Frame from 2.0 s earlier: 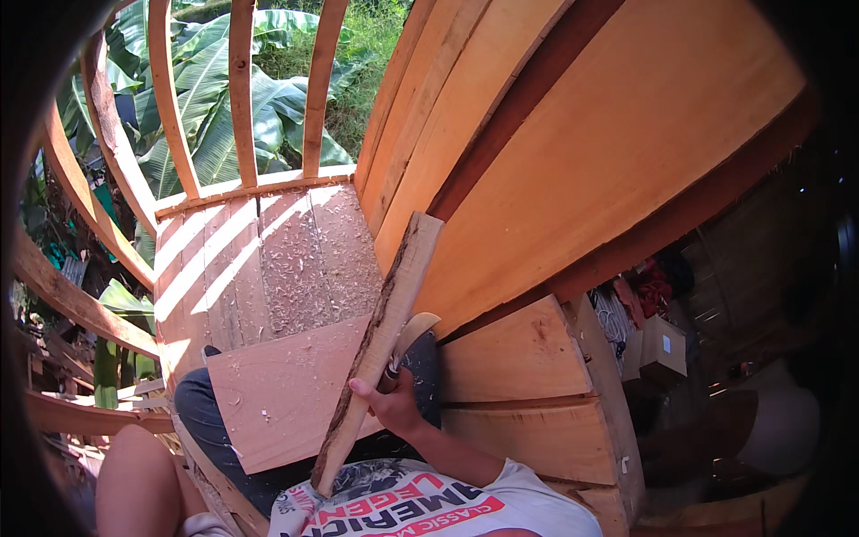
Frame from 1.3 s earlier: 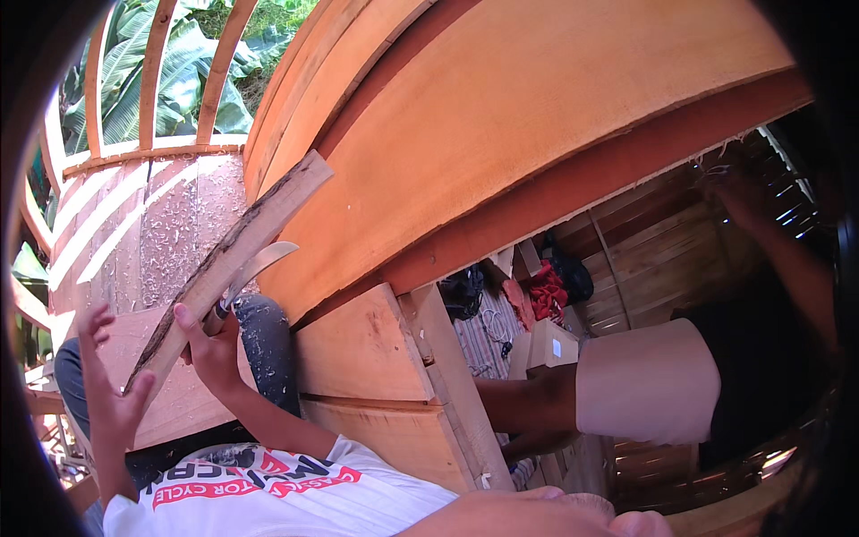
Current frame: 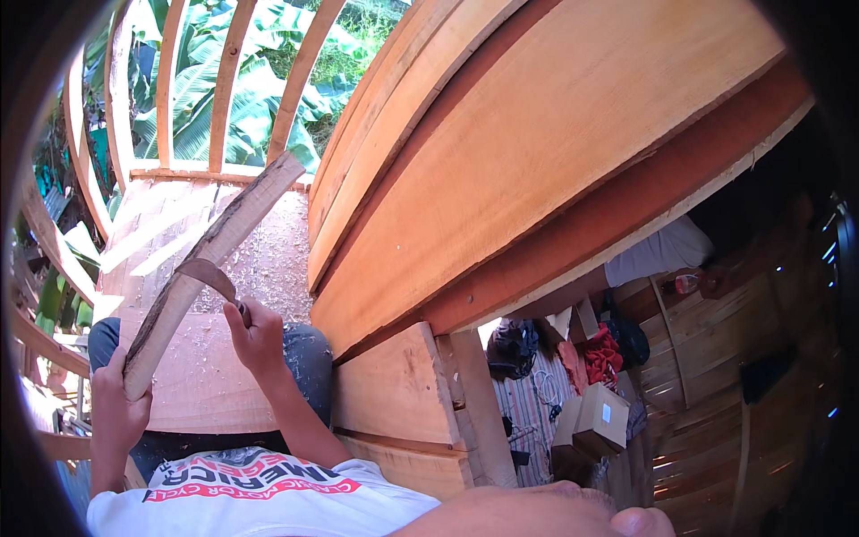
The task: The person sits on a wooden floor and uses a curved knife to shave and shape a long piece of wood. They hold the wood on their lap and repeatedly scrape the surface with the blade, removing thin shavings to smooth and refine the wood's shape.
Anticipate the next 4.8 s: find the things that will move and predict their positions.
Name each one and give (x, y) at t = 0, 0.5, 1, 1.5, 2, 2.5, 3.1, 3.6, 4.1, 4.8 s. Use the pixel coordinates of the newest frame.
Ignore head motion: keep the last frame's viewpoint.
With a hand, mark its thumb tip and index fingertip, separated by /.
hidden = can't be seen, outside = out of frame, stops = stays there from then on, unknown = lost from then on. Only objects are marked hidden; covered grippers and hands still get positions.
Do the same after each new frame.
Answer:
long bark-edged piece of wood: (201, 266) (186, 275) (185, 277) (188, 286) (182, 286) (184, 286) (180, 288) (181, 287) (178, 287) (185, 262)
curved knife: (224, 287) (211, 293) (202, 306) (202, 313) (190, 324) (185, 333) (189, 318) (195, 316) (178, 336) (209, 305)
left hand: (138, 390)/(120, 351) (138, 400)/(127, 384) (131, 400)/(120, 386) (134, 403)/(122, 391) (133, 408)/(121, 395) (134, 407)/(124, 393) (133, 408)/(122, 397) (138, 408)/(126, 398) (130, 406)/(118, 398) (129, 384)/(125, 367)
right hand: (221, 306)/(243, 323) (210, 315)/(228, 331) (204, 324)/(218, 336) (199, 337)/(218, 349) (192, 339)/(209, 350) (189, 340)/(209, 349) (195, 335)/(209, 344) (199, 338)/(211, 353) (187, 349)/(206, 355) (207, 328)/(221, 344)

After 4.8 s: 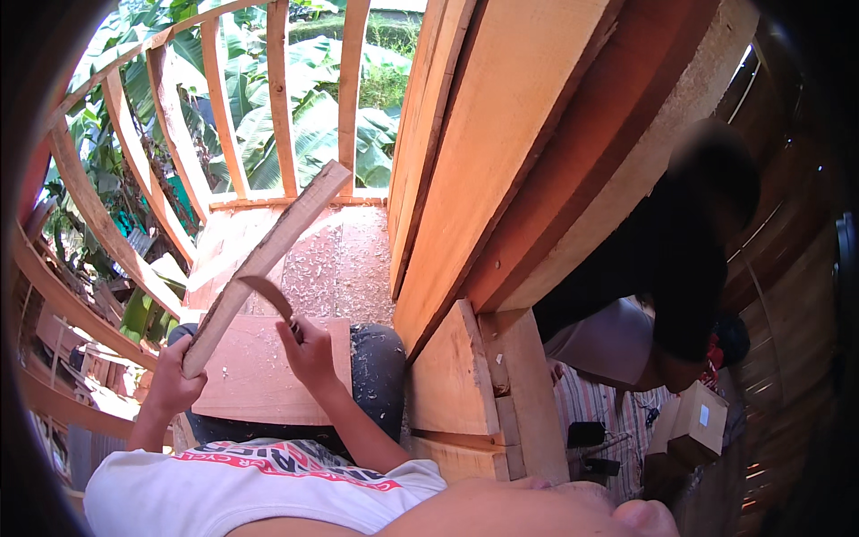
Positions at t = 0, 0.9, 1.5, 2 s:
curved knife: (279, 302) (253, 312) (272, 297) (259, 309)
right hand: (276, 322)/(291, 338) (259, 320)/(280, 328) (275, 315)/(291, 324) (282, 315)/(294, 319)

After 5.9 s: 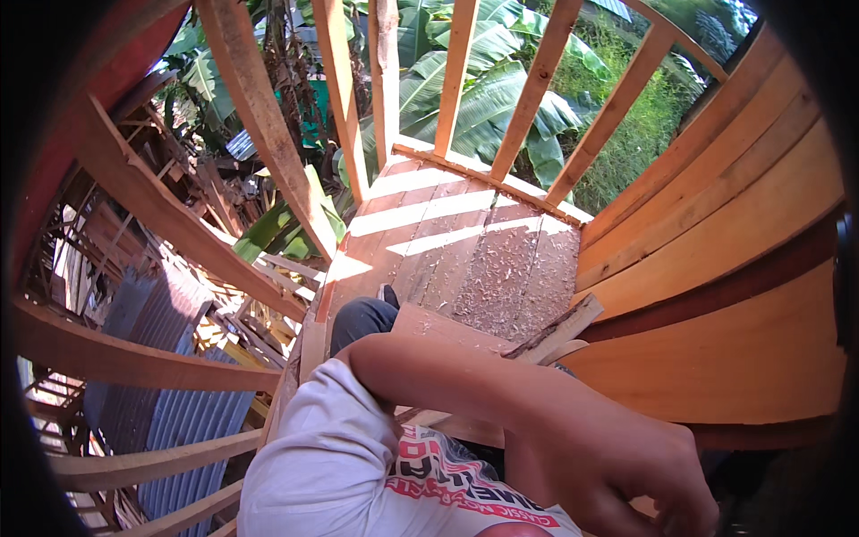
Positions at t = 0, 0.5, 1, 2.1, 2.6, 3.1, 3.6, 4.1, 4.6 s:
long bark-edged piece of wood: (523, 360) (484, 373) (484, 376) (500, 380) (511, 366) (521, 325) (530, 341) (517, 318) (519, 320)
curved knife: (561, 352) (527, 356) (533, 357) (542, 367) (546, 364) (524, 338) (562, 349) (587, 327) (580, 335)
right hand: (501, 366)/(501, 356) (488, 363)/(487, 355) (493, 365)/(492, 358) (499, 372)/(500, 363) (495, 367)/(494, 360) (503, 350)/(504, 347) (553, 359)/(562, 373) (545, 349)/(552, 365) (543, 359)/(549, 370)

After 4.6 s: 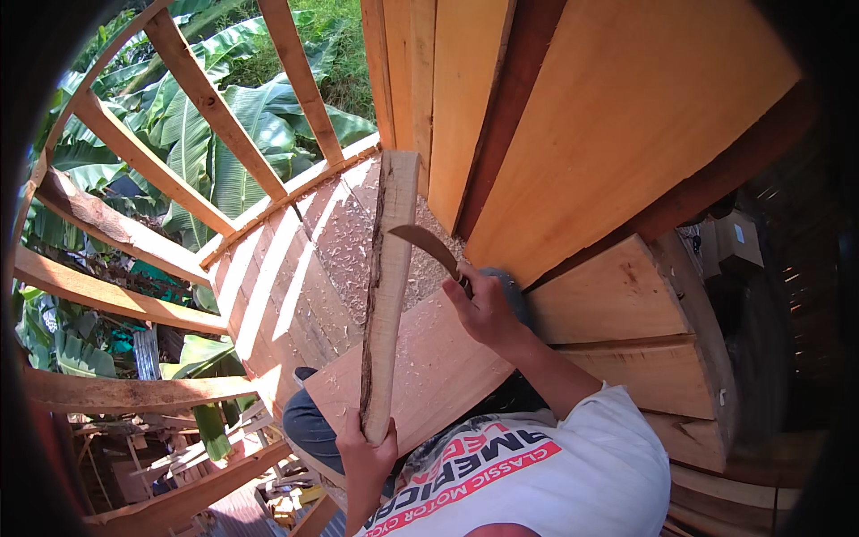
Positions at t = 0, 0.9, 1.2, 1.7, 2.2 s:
long bark-edged piece of wood: (385, 298) (391, 304) (393, 314) (395, 360) (397, 381)
curved knife: (440, 254) (422, 358) (442, 309) (455, 314) (457, 337)
left hand: (390, 424)/(371, 420) (402, 435)/(382, 436) (405, 443)/(385, 442) (386, 455)/(359, 439) (327, 479)/(273, 453)
right hand: (430, 311)/(450, 307) (439, 353)/(447, 341) (453, 338)/(458, 331) (462, 344)/(465, 333) (480, 370)/(481, 341)

